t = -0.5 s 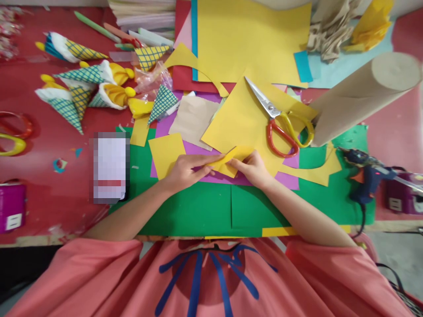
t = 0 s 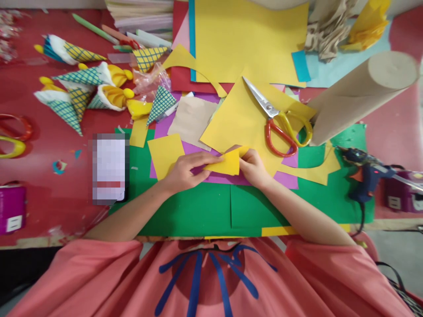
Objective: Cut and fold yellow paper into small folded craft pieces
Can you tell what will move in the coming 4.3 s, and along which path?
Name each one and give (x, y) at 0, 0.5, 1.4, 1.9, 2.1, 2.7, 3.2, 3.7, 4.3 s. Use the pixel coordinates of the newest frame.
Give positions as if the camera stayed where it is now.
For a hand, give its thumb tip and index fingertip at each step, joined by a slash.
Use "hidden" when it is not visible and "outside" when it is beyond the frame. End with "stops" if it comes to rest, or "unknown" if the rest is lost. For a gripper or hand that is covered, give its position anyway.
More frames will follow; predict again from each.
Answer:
small creased yellow paper piece: (228, 163) (228, 155) (226, 149) (224, 153) (218, 160) (217, 162) (220, 157) (222, 153) (227, 161)
left hand: (211, 169)/(224, 161) (212, 163)/(220, 158) (212, 161)/(214, 144) (212, 160)/(210, 155) (211, 160)/(208, 164) (209, 159)/(205, 166) (212, 160)/(206, 166) (212, 158)/(206, 165) (217, 166)/(210, 170)
right hand: (227, 155)/(228, 163) (236, 150)/(226, 149) (229, 153)/(237, 134) (227, 156)/(232, 146) (222, 163)/(225, 153) (220, 166)/(222, 158) (224, 158)/(228, 151) (239, 149)/(228, 153) (225, 163)/(235, 146)

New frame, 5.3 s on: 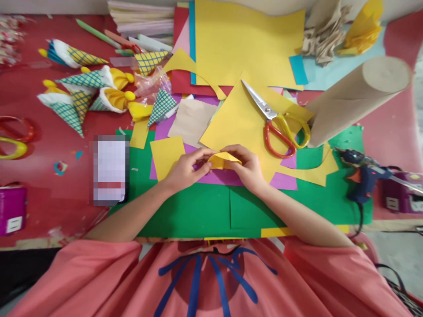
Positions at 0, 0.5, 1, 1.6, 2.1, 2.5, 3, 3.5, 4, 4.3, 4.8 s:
left hand: (213, 165)/(217, 155) (214, 162)/(218, 155) (216, 167)/(220, 154) (214, 163)/(219, 153) (214, 165)/(220, 155) (212, 163)/(218, 153) (213, 165)/(216, 151) (211, 164)/(219, 154) (204, 164)/(217, 159) (206, 167)/(223, 162) (205, 166)/(220, 161)
right hand: (226, 162)/(222, 153) (230, 163)/(224, 152) (229, 162)/(227, 150) (225, 161)/(225, 151) (224, 162)/(227, 151) (222, 162)/(223, 149) (223, 160)/(223, 150) (228, 161)/(224, 153) (233, 156)/(223, 150) (226, 158)/(222, 156) (226, 158)/(225, 157)

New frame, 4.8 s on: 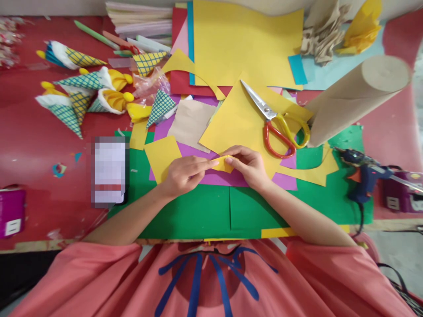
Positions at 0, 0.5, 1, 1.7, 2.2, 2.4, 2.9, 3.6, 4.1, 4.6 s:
small creased yellow paper piece: (222, 165) (222, 164) (222, 164) (220, 163) (222, 164) (221, 165) (223, 166) (222, 166) (220, 160) (220, 151)
left hand: (204, 167)/(219, 162) (205, 168)/(221, 163) (204, 167)/(217, 159) (210, 164)/(215, 159) (210, 163)/(216, 157) (211, 163)/(216, 158) (208, 160)/(215, 156) (207, 161)/(215, 157) (203, 156)/(210, 151) (199, 155)/(205, 146)
right hand: (225, 158)/(224, 158) (225, 160)/(226, 159) (225, 159)/(225, 159) (224, 158)/(223, 159) (228, 153)/(224, 157) (224, 157)/(223, 158) (223, 158)/(224, 159) (225, 157)/(226, 163) (229, 153)/(225, 156) (239, 147)/(232, 142)

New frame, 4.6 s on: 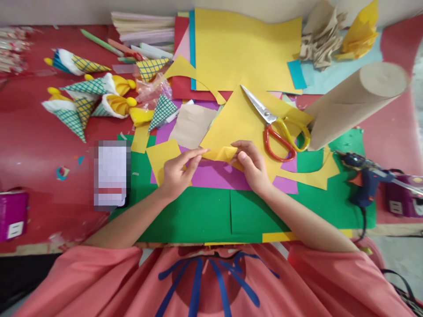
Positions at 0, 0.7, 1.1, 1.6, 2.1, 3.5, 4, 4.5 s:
small creased yellow paper piece: (221, 155) (221, 164) (223, 163) (225, 163) (223, 167) (224, 167) (225, 173) (225, 174)
left hand: (200, 159)/(206, 150) (214, 171)/(218, 164) (215, 173)/(218, 165) (214, 174)/(218, 169) (214, 176)/(217, 173) (210, 175)/(222, 171) (212, 179)/(222, 176) (212, 178)/(222, 175)
right hand: (239, 151)/(233, 146) (226, 164)/(226, 161) (226, 165)/(225, 149) (222, 171)/(222, 146) (220, 174)/(219, 151) (227, 165)/(227, 146) (224, 169)/(225, 164) (227, 161)/(224, 164)

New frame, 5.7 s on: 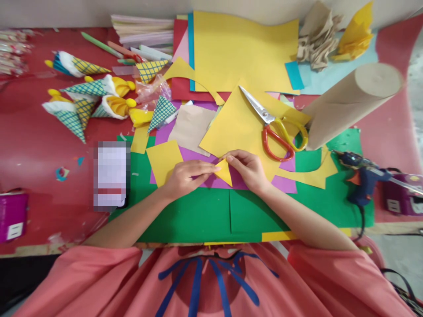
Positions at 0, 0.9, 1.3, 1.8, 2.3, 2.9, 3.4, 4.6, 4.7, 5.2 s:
left hand: (212, 172)/(222, 170) (210, 173)/(218, 169) (211, 173)/(220, 170) (212, 170)/(214, 169) (212, 170)/(214, 168) (210, 171)/(214, 165) (213, 168)/(208, 174) (220, 173)/(217, 178) stops
right hand: (226, 156)/(223, 161) (230, 157)/(227, 165) (229, 157)/(227, 166) (236, 158)/(225, 151) (224, 169)/(224, 169) (221, 168)/(225, 149) (222, 166)/(224, 155) (219, 173)/(220, 173) stops

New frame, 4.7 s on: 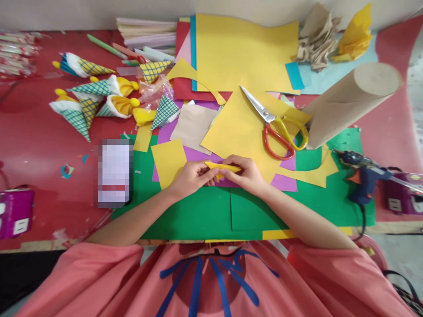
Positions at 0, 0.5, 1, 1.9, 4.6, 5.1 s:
small creased yellow paper piece: (221, 168) (221, 170) (212, 164) (213, 164) (217, 168) (217, 169)
scissors with red and yellow handles: (274, 122) (274, 122) (274, 122) (274, 122) (235, 191) hidden
left hand: (221, 170)/(218, 176) (215, 166)/(218, 179) (216, 167)/(214, 175) (207, 162)/(209, 158) (211, 168)/(214, 153) (211, 168)/(213, 153)
right hand: (220, 170)/(221, 171) (220, 171)/(221, 173) (222, 165)/(223, 171) (216, 176)/(221, 188) (240, 213)/(230, 203) unknown

